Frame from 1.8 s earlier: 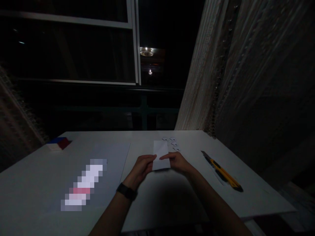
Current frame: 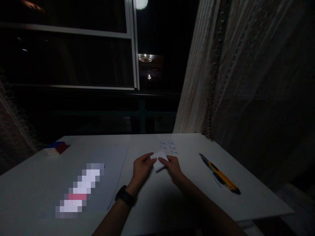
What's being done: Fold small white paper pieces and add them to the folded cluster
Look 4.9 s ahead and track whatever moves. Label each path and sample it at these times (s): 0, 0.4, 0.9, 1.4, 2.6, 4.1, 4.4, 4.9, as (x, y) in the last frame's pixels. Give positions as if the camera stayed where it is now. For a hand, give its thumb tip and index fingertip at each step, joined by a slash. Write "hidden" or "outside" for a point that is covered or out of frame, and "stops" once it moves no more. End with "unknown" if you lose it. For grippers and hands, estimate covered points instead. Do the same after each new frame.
small white paper piece: (159, 161) (160, 166) (161, 167) stops
right hand: (159, 159)/(158, 160) (160, 161)/(159, 155) (159, 162)/(159, 157) (159, 161)/(160, 157) (159, 160)/(159, 158) (162, 156)/(163, 155) stops

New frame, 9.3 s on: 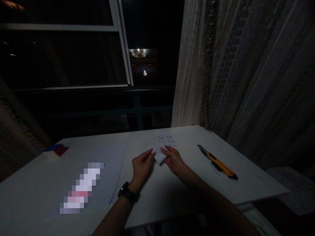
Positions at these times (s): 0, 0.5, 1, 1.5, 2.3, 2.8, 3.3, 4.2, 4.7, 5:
small white paper piece: (160, 155) (160, 156) (160, 156) (161, 156) (162, 161) (160, 163) (160, 164) (160, 164) (160, 163) (157, 159)
right hand: (161, 149)/(162, 146) (161, 149)/(162, 146) (161, 149)/(161, 149) (163, 149)/(164, 150) (162, 155)/(161, 152) (159, 156)/(159, 153) (159, 155)/(159, 154) (158, 153)/(159, 153) (158, 153)/(159, 152) (156, 159)/(156, 149)

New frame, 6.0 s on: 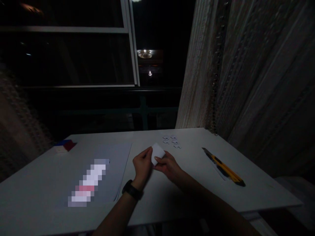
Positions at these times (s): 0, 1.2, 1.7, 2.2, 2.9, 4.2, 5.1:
small white paper piece: (157, 153) (155, 150) (155, 152) (156, 153) (156, 153) (156, 153) (158, 160)
left hand: (152, 151)/(151, 148) (149, 149)/(148, 145) (150, 149)/(149, 146) (150, 149)/(150, 146) (151, 149)/(150, 146) (150, 149)/(149, 146) (159, 155)/(159, 156)
right hand: (156, 159)/(159, 152) (153, 159)/(157, 154) (155, 157)/(160, 150) (157, 154)/(162, 148) (161, 153)/(165, 147) (157, 153)/(160, 158) (162, 151)/(165, 154)

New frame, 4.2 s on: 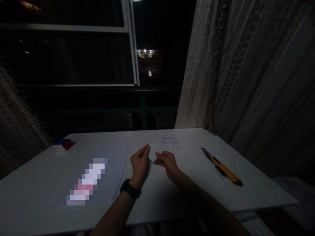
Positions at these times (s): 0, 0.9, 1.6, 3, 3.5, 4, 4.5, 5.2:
small white paper piece: (156, 152) (157, 159) (157, 154) (174, 155) (163, 164) (161, 165) (161, 165) (159, 168)
left hand: (150, 148)/(148, 145) (158, 154)/(158, 155) (156, 154)/(157, 153) (158, 157)/(158, 158) (160, 154)/(159, 162) (158, 154)/(157, 161) stops
right hand: (157, 153)/(159, 158) (161, 150)/(165, 153) (161, 150)/(163, 152) (172, 142)/(174, 148) (161, 153)/(164, 155) (163, 153)/(167, 155) (164, 152)/(168, 155) (159, 158)/(163, 161)

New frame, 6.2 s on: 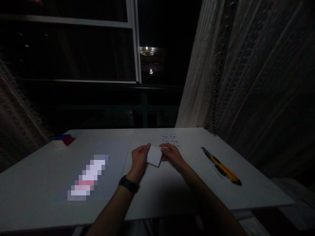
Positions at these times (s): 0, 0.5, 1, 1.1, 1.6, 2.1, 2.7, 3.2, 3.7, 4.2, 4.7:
small white paper piece: (154, 156) (159, 152) (160, 150) (160, 150) (160, 154) (156, 149) (155, 152) (155, 152) (155, 154) (157, 151) (161, 143)
left hand: (151, 145)/(151, 148) (165, 158)/(158, 144) (162, 154)/(157, 144) (161, 154)/(157, 144) (151, 146)/(154, 146) (150, 146)/(152, 146) (155, 150)/(155, 148) (155, 149)/(157, 151) (155, 149)/(155, 152) (159, 152)/(157, 150) (158, 150)/(152, 144)
right hand: (162, 149)/(161, 148) (166, 144)/(162, 145) (167, 144)/(164, 143) (167, 144)/(164, 144) (164, 150)/(166, 154) (163, 149)/(162, 147) (162, 168)/(156, 159) (161, 160)/(158, 161) (159, 165)/(156, 165) (159, 155)/(160, 156) (160, 151)/(163, 153)

